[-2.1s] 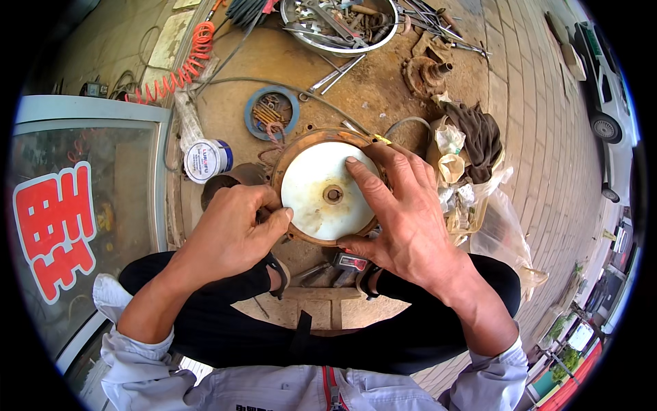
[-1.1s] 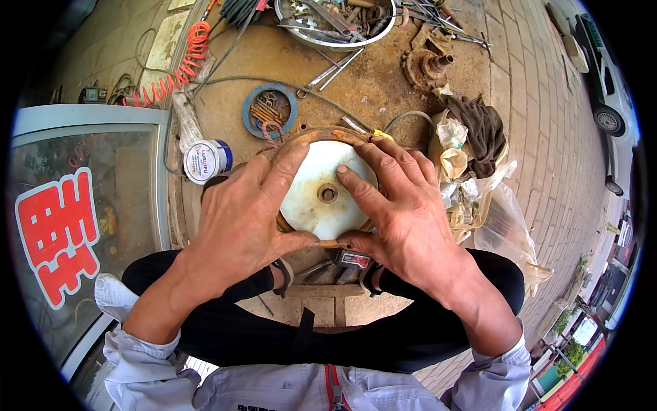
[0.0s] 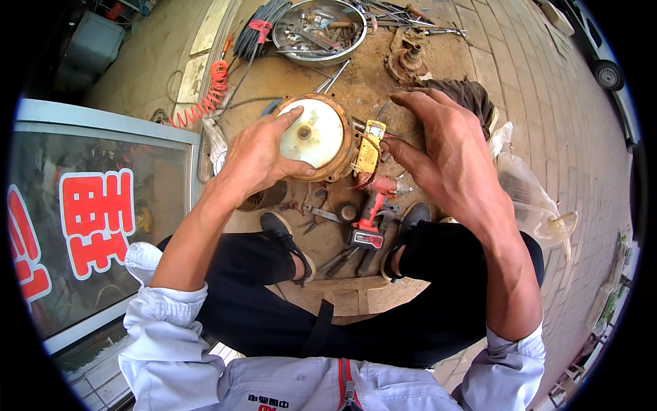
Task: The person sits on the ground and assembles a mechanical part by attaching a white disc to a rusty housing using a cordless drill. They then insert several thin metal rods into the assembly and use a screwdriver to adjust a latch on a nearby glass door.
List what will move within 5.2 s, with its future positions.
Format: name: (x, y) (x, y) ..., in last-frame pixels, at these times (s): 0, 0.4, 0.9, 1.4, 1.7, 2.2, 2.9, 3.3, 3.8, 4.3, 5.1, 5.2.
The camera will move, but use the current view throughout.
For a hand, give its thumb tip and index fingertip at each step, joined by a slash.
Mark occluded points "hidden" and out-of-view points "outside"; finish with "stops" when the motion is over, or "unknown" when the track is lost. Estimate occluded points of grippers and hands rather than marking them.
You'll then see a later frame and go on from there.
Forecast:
small metal nut: hidden hidden (296, 128) (309, 106) (334, 116) (352, 152) hidden hidden hidden hidden hidden hidden
left hand: (303, 171)/(295, 108) (283, 123)/(288, 116) (288, 132)/(321, 108) (263, 100)/(281, 82) (235, 89)/(253, 77) (247, 102)/(257, 89) (168, 101)/(181, 88) (188, 91)/(197, 80) (207, 103)/(209, 90) (209, 114)/(206, 105) (227, 142)/(225, 124) (232, 142)/(229, 123)
right hand: (398, 140)/(401, 98) (392, 145)/(385, 126) (315, 146)/(301, 115) (317, 120)/(311, 99) (343, 125)/(334, 109) (364, 155)/(355, 144) (255, 103)/(254, 98) (354, 68)/(360, 70) (417, 190)/(417, 191) (383, 208)/(386, 209) (391, 151)/(400, 152) (392, 150)/(401, 151)

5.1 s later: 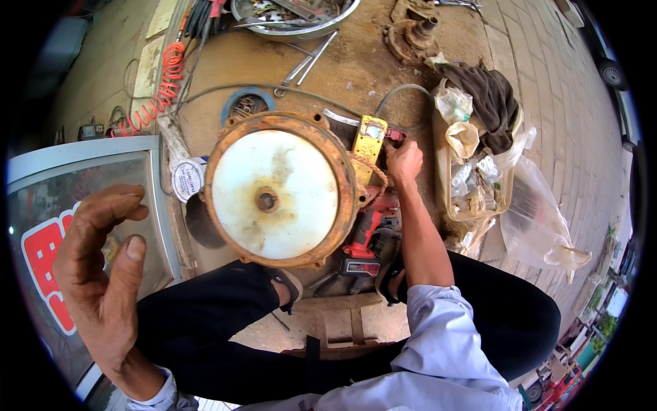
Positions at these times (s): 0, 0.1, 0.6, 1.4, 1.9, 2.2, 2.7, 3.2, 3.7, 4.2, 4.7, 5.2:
white plastic disc: (273, 194) (273, 194) (273, 194) (284, 170) (261, 164) (267, 147) (267, 147) (259, 166) stops
small metal nut: hidden hidden (408, 73) (307, 182) hidden hidden hidden hidden hidden hidden hidden hidden
left hand: (144, 242)/(135, 203) (150, 244)/(139, 203) (193, 236)/(169, 201) (279, 236)/(239, 121) (274, 227)/(240, 119) (271, 220)/(235, 116) (271, 216)/(240, 114) (279, 224)/(243, 120) (279, 232)/(241, 122) (279, 226)/(245, 120) (280, 228)/(246, 124) (280, 230)/(252, 131)
right hand: (389, 147)/(399, 148) (390, 146)/(400, 147) (417, 91)/(405, 54) (304, 203)/(310, 169) (271, 186)/(266, 168) (262, 181)/(260, 165) (259, 180)/(254, 159) (276, 183)/(270, 166) (278, 186)/(279, 178) (276, 185)/(279, 176) (266, 184)/(270, 179) (277, 182)/(283, 176)

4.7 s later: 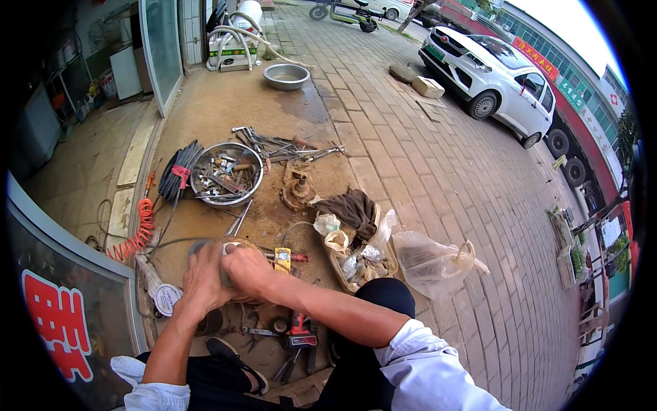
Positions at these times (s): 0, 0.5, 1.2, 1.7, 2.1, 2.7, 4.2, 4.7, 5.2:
right hand: (230, 270)/(231, 269) (235, 270)/(237, 268) (232, 271)/(230, 265) (236, 270)/(236, 266) (238, 272)/(237, 267) (231, 270)/(231, 267) (239, 271)/(232, 266) (240, 267)/(235, 263) (306, 260)/(318, 264)

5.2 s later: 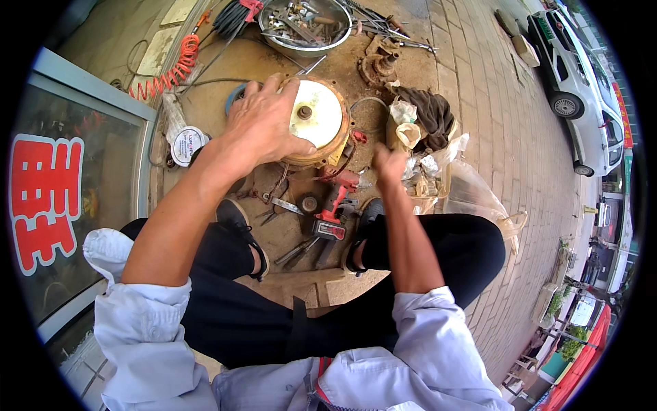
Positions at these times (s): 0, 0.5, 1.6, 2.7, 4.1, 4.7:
red cordless impact driver: (335, 200) (335, 198) (581, 195) (573, 172) (428, 171) (454, 177)
dark metal socket: hidden hidden hidden hidden (233, 78) (262, 81)
left hand: (298, 147)/(290, 79) (295, 150)/(289, 79) (339, 214)/(340, 207) (377, 215)/(379, 199) (218, 92)/(235, 57) (261, 109)/(263, 55)
right hand: (371, 142)/(379, 152) (323, 202)/(332, 206) (543, 143)/(532, 140) (525, 143)/(518, 141) (367, 183)/(362, 158) (387, 191)/(376, 164)

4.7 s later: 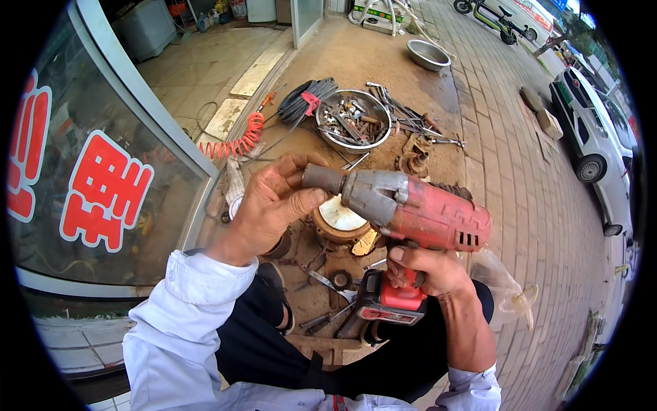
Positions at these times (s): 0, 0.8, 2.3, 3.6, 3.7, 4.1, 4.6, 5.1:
red cordless impact driver: (413, 234) (403, 195) (401, 178) stops
dark metal socket: (322, 179) (351, 194) (352, 201) stops
left hand: (322, 196)/(325, 163) (347, 207)/(354, 188) (345, 228)/(353, 182) (345, 226)/(352, 182) (345, 227)/(350, 183) (348, 227)/(348, 185) (343, 229)/(353, 188) (343, 228)/(353, 189)
right hand: (392, 255)/(389, 239) (390, 212)/(384, 188) (393, 209)/(380, 191) (391, 200)/(388, 173) (390, 199)/(386, 173) (395, 212)/(381, 190) (400, 209)/(387, 192) (402, 202)/(386, 186)

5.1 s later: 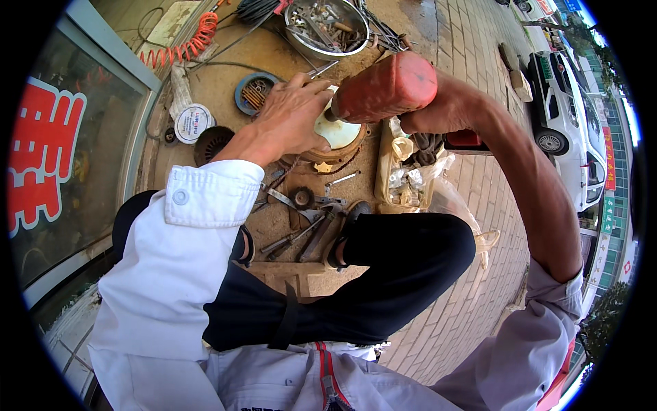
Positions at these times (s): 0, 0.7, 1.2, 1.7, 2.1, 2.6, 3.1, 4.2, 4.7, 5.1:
red cordless impact driver: (409, 103) (406, 103) (408, 102) (405, 102) (407, 101) (483, 116) (351, 205) (321, 204) stops
dark metal socket: (331, 115) (330, 114) (330, 114) (330, 114) (330, 114) (334, 110) (326, 109) hidden (289, 71) hidden
left hand: (319, 145)/(335, 100) (318, 144)/(333, 97) (319, 143)/(333, 95) (319, 143)/(332, 100) (318, 143)/(333, 99) (317, 144)/(325, 88) (325, 127)/(327, 95) (334, 110)/(322, 104) (306, 52)/(290, 74) (284, 230)/(273, 221)
right hand: (405, 126)/(385, 103) (384, 128)/(378, 91) (387, 134)/(375, 100) (404, 129)/(390, 111) (403, 129)/(387, 106) (450, 130)/(449, 90) (343, 194)/(352, 191) (314, 196)/(324, 198) (320, 199)/(331, 203) (317, 205)/(332, 204)

